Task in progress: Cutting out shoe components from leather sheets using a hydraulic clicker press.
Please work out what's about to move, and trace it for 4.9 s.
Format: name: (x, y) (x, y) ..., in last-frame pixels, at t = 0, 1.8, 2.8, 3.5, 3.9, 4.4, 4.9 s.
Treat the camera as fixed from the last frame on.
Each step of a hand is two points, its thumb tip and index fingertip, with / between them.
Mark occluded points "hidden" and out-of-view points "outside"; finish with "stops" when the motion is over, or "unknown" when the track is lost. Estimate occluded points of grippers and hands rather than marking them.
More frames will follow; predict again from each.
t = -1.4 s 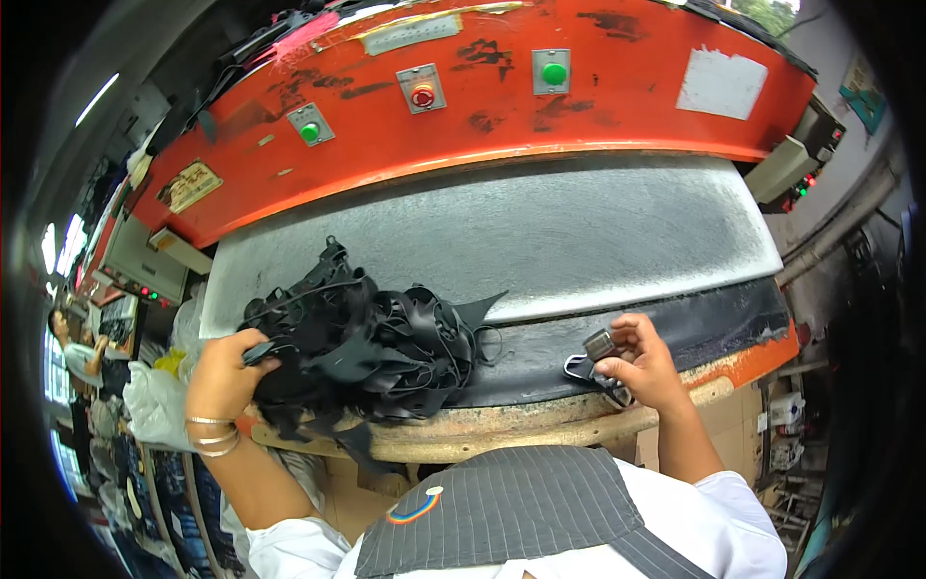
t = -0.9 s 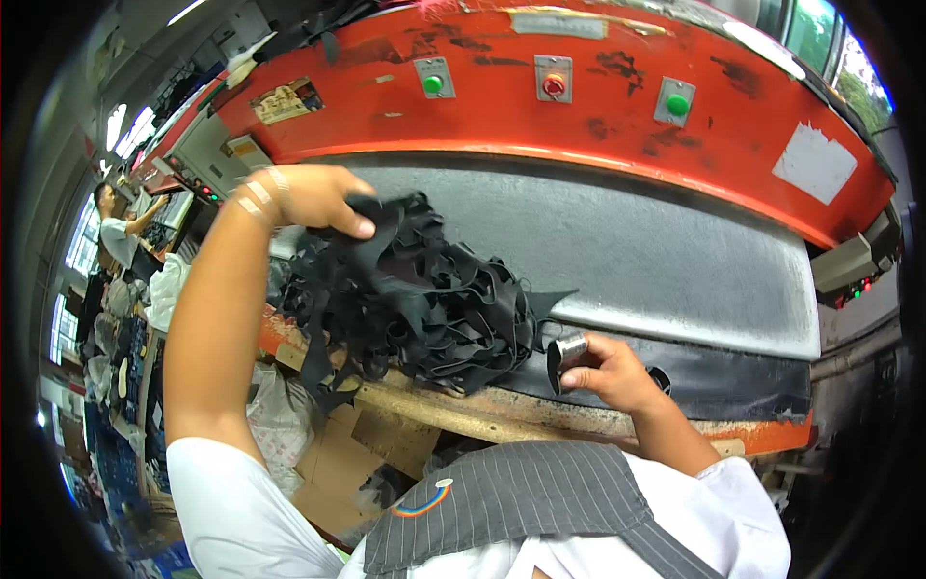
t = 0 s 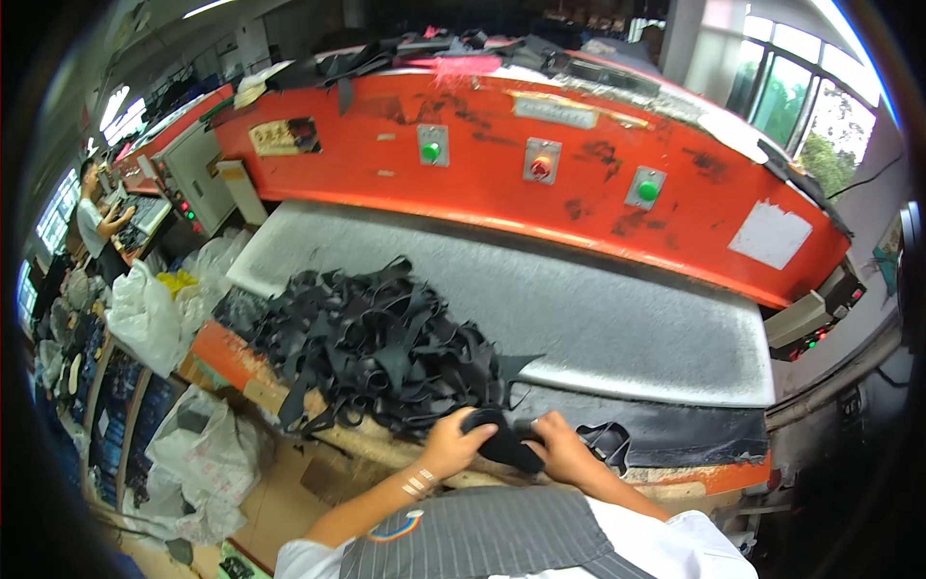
pile of black leather scraps: (373, 347) (373, 347) (373, 347) (345, 289) (365, 308) stops
metal cutting die: (527, 430) (522, 377) stops
left hand: (493, 427)/(487, 419) (196, 460)/(200, 455) (292, 274)/(284, 251) (282, 283)/(284, 257) (284, 294)/(280, 267) (284, 289)/(282, 267) (279, 296)/(282, 273)
right hand: (528, 449)/(528, 430) (417, 293)/(432, 281) (530, 301)/(556, 290) (317, 262)/(352, 273) (529, 131)/(539, 146) (525, 133)/(529, 152) (304, 313)/(349, 297)

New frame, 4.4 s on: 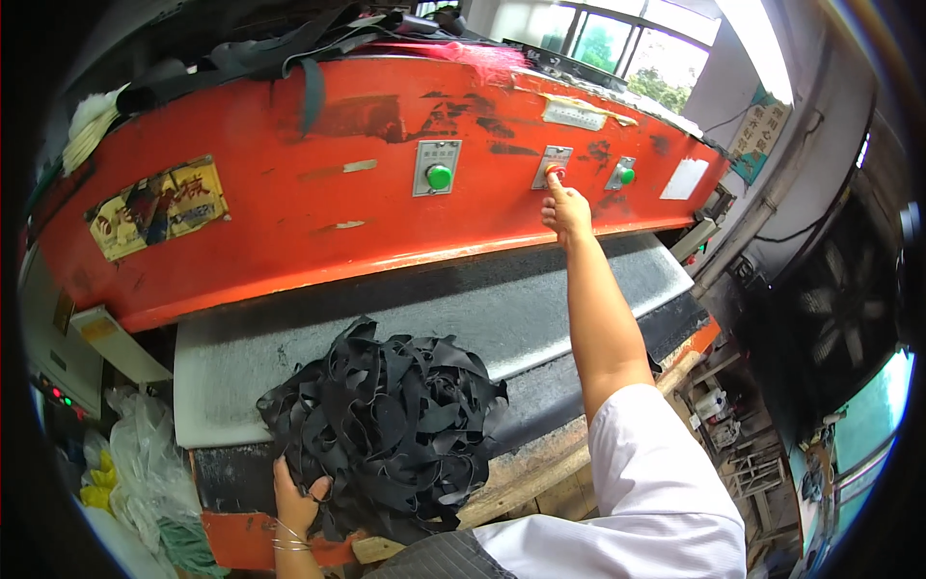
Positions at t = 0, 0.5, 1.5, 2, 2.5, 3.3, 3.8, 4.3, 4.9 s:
pile of black leather scraps: (383, 427) (356, 464) (305, 450) (206, 450) (126, 458) (170, 460) (126, 445) hidden hidden
clear plastic scrap bag: (148, 470) (148, 470) (166, 481) (172, 491) (157, 518) (118, 503) (137, 479) hidden hidden
left hand: (325, 478)/(285, 448) (339, 495)/(299, 459) (189, 426)/(189, 415) (157, 495)/(155, 501) (127, 494)/(127, 488) (120, 513)/(130, 506) (91, 483)/(91, 474) (100, 471)/(93, 468) (336, 485)/(296, 461)
right hand: (550, 172)/(549, 190) (412, 493)/(432, 435) (337, 503)/(334, 459) (231, 469)/(236, 450) (162, 498)/(150, 484) (193, 516)/(196, 506) (121, 496)/(127, 501) (478, 193)/(516, 192) (581, 119)/(615, 131)

